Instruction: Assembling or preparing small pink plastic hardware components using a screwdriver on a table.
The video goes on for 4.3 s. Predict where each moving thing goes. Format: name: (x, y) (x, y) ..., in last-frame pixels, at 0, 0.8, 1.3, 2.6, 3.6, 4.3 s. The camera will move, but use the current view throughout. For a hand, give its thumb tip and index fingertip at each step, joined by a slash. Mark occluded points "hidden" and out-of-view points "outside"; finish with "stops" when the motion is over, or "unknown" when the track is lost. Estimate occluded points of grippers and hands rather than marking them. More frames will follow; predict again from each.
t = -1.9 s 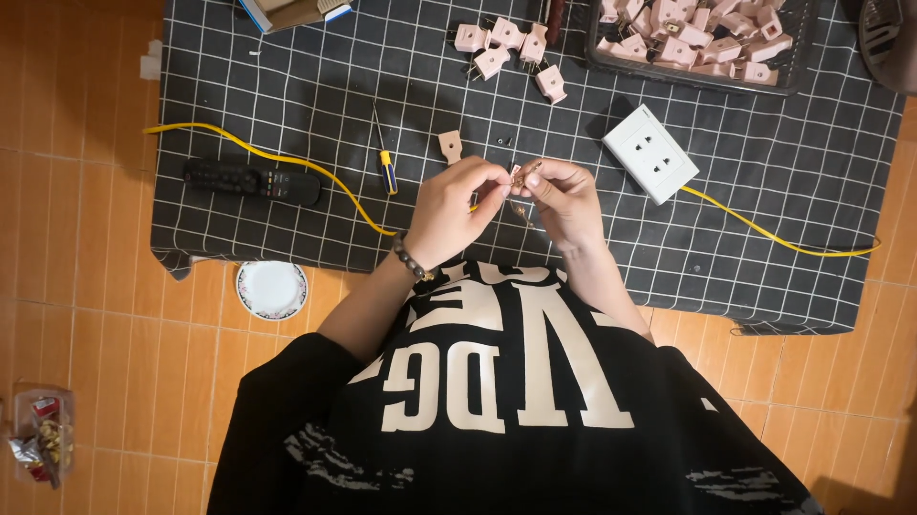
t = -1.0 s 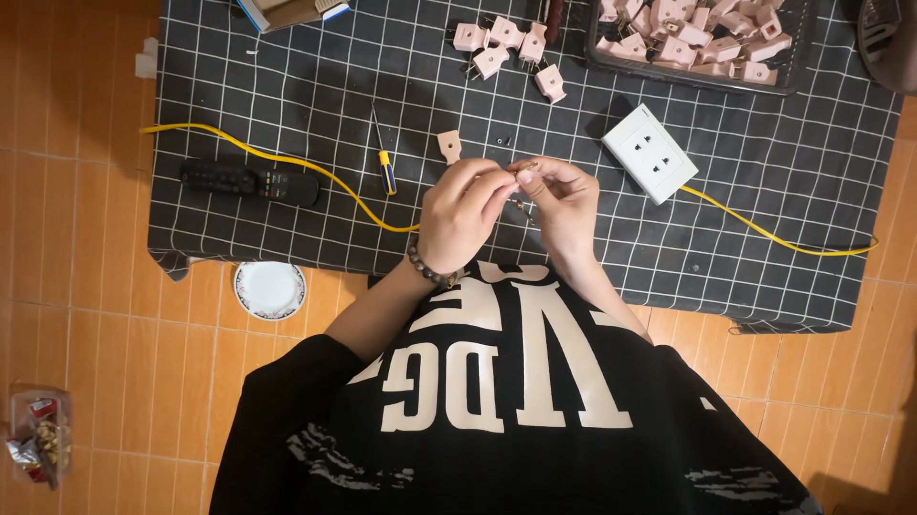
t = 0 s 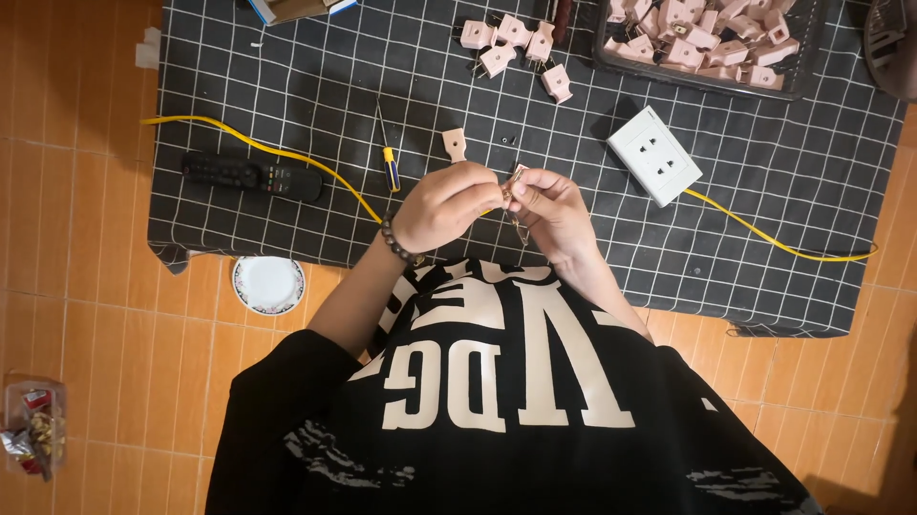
yellow and blue screwdriver: (388, 152) (384, 145) (411, 141) (440, 196) (446, 186) (443, 170)
brass plug prong: (519, 229) (529, 209) (533, 207) (534, 215) hidden hidden
left hand: (501, 193)/(502, 196) (403, 183)/(386, 154) (405, 144)/(408, 133) (433, 187)/(432, 189) (443, 182)/(447, 170) (436, 165)/(442, 155)
right hand: (513, 185)/(512, 183) (526, 172)/(526, 170) (536, 171)/(535, 169) (534, 183)/(537, 184) (527, 187)/(532, 185) (530, 180)/(534, 179)

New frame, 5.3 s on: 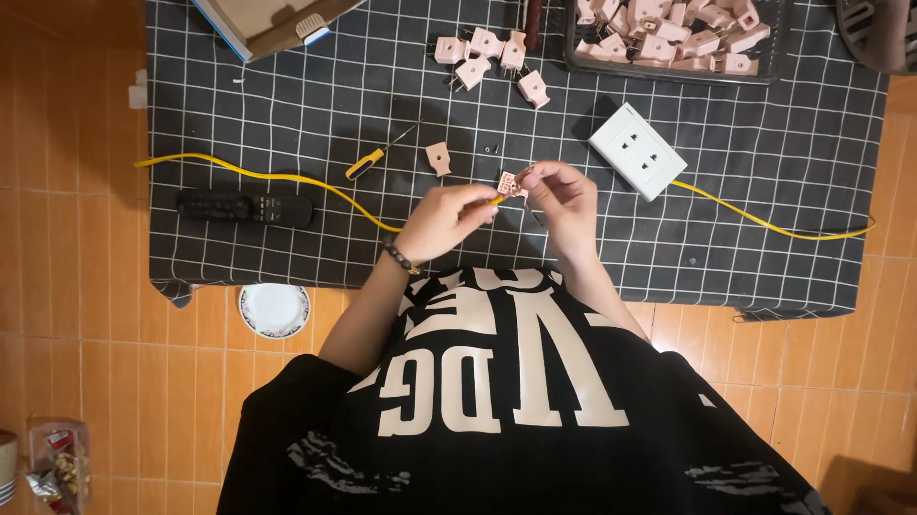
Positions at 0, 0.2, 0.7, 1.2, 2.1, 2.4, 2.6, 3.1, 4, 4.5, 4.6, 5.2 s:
pink plug body half: (509, 185) (513, 185) (510, 182) (512, 177) (505, 197) (495, 195) (494, 196) (487, 210) (488, 220) (494, 212) stops
yellow cable: (324, 185) (324, 191) (323, 193) (323, 197) stops
left hand: (493, 211)/(499, 197) (480, 193)/(484, 183) (477, 190)/(482, 180) (484, 190)/(482, 169) (493, 199)/(501, 200) (484, 194)/(490, 192) (482, 199)/(486, 199) (479, 199)/(479, 201) (481, 205)/(479, 207) (490, 203)/(488, 200) (490, 202)/(489, 200) (492, 187)/(492, 190)
right hand: (528, 174)/(528, 174) (542, 163)/(539, 157) (503, 194)/(516, 175) (505, 172)/(500, 160) (490, 205)/(487, 178) (493, 201)/(483, 189) (498, 202)/(484, 192) (496, 217)/(478, 209) (484, 219)/(475, 215) (483, 217)/(479, 202) (483, 216)/(480, 202) (489, 207)/(482, 199)

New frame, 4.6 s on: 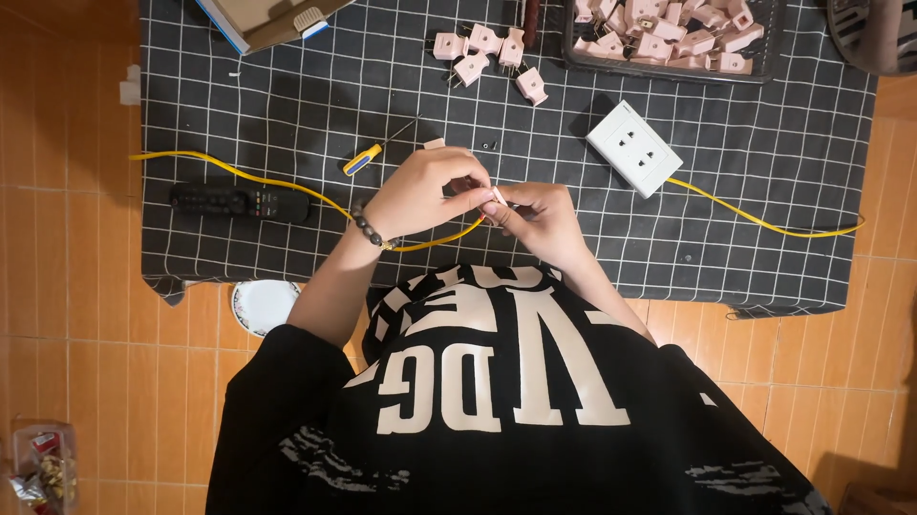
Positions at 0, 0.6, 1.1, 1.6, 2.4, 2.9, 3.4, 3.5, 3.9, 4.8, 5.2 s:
pink plug body half: (494, 203) (494, 203) (526, 161) (532, 154) (527, 163) (515, 174) (506, 194) (503, 196) (501, 204) stops
yellow cable: (322, 199) (323, 193) (332, 173) (334, 193) (335, 196) (336, 198) (320, 199) (317, 197) (386, 232) stops
brass plug prong: hidden hidden (528, 134) (516, 146) (514, 142) (500, 163) hidden hidden hidden hidden hidden
brass plug prong: hidden hidden (542, 138) (555, 134) (547, 139) (528, 149) (510, 166) (506, 168) (501, 174) stops
left hand: (490, 195)/(489, 193) (492, 180)/(492, 183) (500, 182)/(492, 171) (509, 209)/(514, 206) (497, 210)/(507, 207) (494, 199)/(494, 193) (479, 176)/(487, 186) (477, 176)/(483, 187) (480, 184)/(482, 192) (483, 209)/(483, 210) (483, 200)/(482, 200)
right hand: (483, 209)/(479, 195) (488, 200)/(481, 193) (530, 151)/(519, 152) (546, 146)/(526, 148) (540, 155)/(525, 148) (520, 165)/(505, 167) (505, 184)/(489, 183) (501, 187)/(487, 184) (496, 196)/(483, 191) (489, 207)/(479, 196) (501, 199)/(486, 194)

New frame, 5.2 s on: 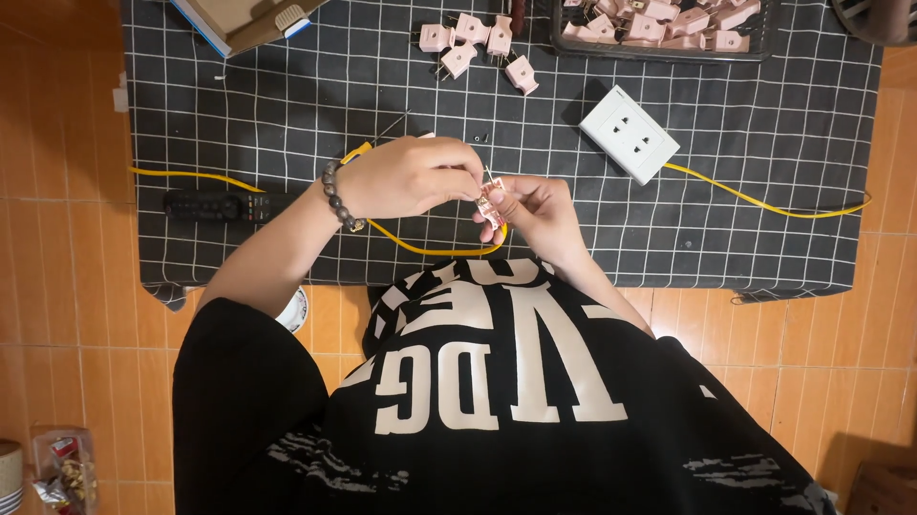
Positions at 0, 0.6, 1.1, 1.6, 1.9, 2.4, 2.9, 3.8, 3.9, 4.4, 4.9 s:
pink plug body half: (490, 203) (496, 199) (496, 204) (499, 209) (497, 207) (516, 176) (518, 166) (517, 166) (516, 166) (511, 162) (503, 168)
yellow cable: (377, 227) (369, 221) (369, 221) (369, 222) (375, 224) (328, 197) (331, 198) (333, 200) stops
brass plug prong: (489, 173) (493, 169) (492, 175) (490, 179) (494, 178) (519, 150) (522, 140) hidden hidden hidden hidden
left hand: (471, 196)/(470, 196) (466, 173)/(474, 190) (468, 171)/(475, 190) (466, 178)/(477, 198) (470, 181)/(483, 196) (435, 172)/(434, 144) (489, 185)/(496, 153) (498, 192)/(513, 171) (497, 193)/(515, 170) (504, 192)/(517, 169) (519, 170)/(522, 145)
right hand: (490, 193)/(475, 189) (496, 188)/(477, 189) (498, 189)/(478, 189) (497, 196)/(480, 193) (492, 202)/(481, 196) (512, 171)/(504, 169) (512, 161)/(508, 156) (509, 179)/(503, 144) (514, 180)/(504, 143) (499, 173)/(498, 143) (490, 186)/(491, 152)

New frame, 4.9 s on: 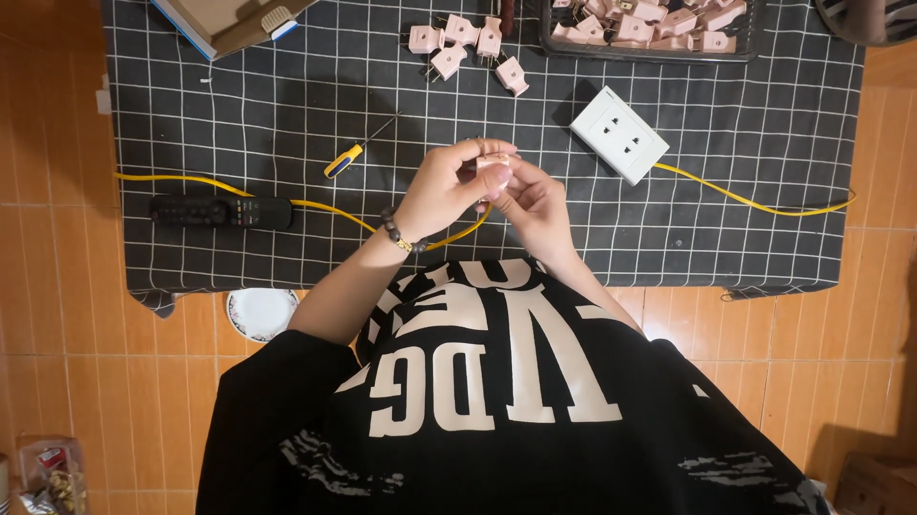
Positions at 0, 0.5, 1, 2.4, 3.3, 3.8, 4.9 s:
pink plug body half: (494, 170) (494, 164) (491, 167) (496, 179) (499, 153) stops
pink plug cover half: (493, 167) (493, 162) (490, 164) (495, 177) (499, 150) stops
left hand: (510, 173)/(513, 148) (509, 144)/(517, 127) (508, 159)/(513, 141) (514, 189)/(518, 175) (469, 144)/(467, 134) (463, 132)/(456, 133) (464, 138)/(461, 136)
right hand: (482, 188)/(482, 154) (478, 186)/(507, 145) (476, 187)/(485, 159) (489, 200)/(480, 196) (498, 157)/(490, 155) (502, 160)/(495, 154) (494, 164)/(491, 154)

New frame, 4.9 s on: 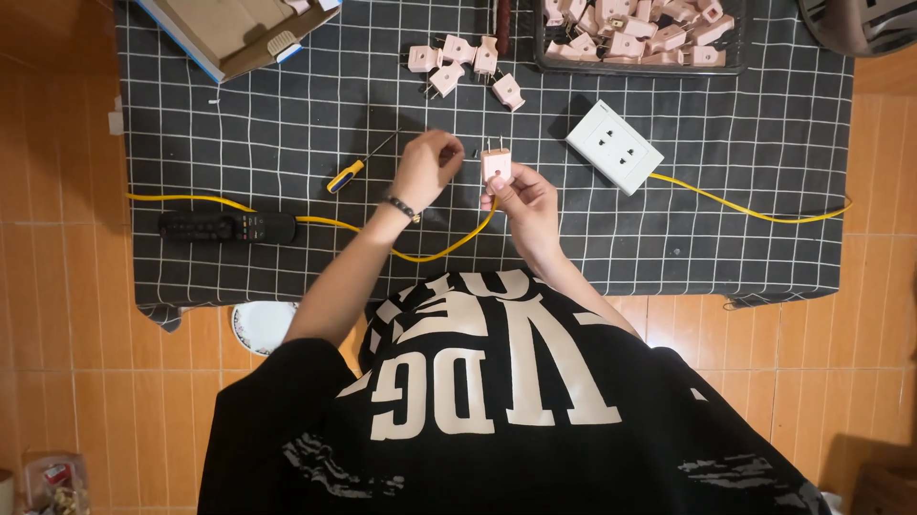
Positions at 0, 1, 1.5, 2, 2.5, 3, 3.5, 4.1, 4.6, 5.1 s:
left hand: (463, 153)/(460, 150) (477, 182)/(461, 162) (484, 175)/(462, 161) (489, 174)/(471, 152) (497, 161)/(505, 153) (496, 154)/(507, 152) (473, 172)/(473, 164) (471, 156)/(470, 154) (474, 155)/(475, 154) (477, 157)/(480, 154)
right hand: (492, 178)/(489, 168) (480, 185)/(482, 166) (485, 178)/(488, 160) (483, 182)/(484, 166) (477, 188)/(472, 183) (482, 184)/(476, 172) (499, 171)/(493, 168) stops

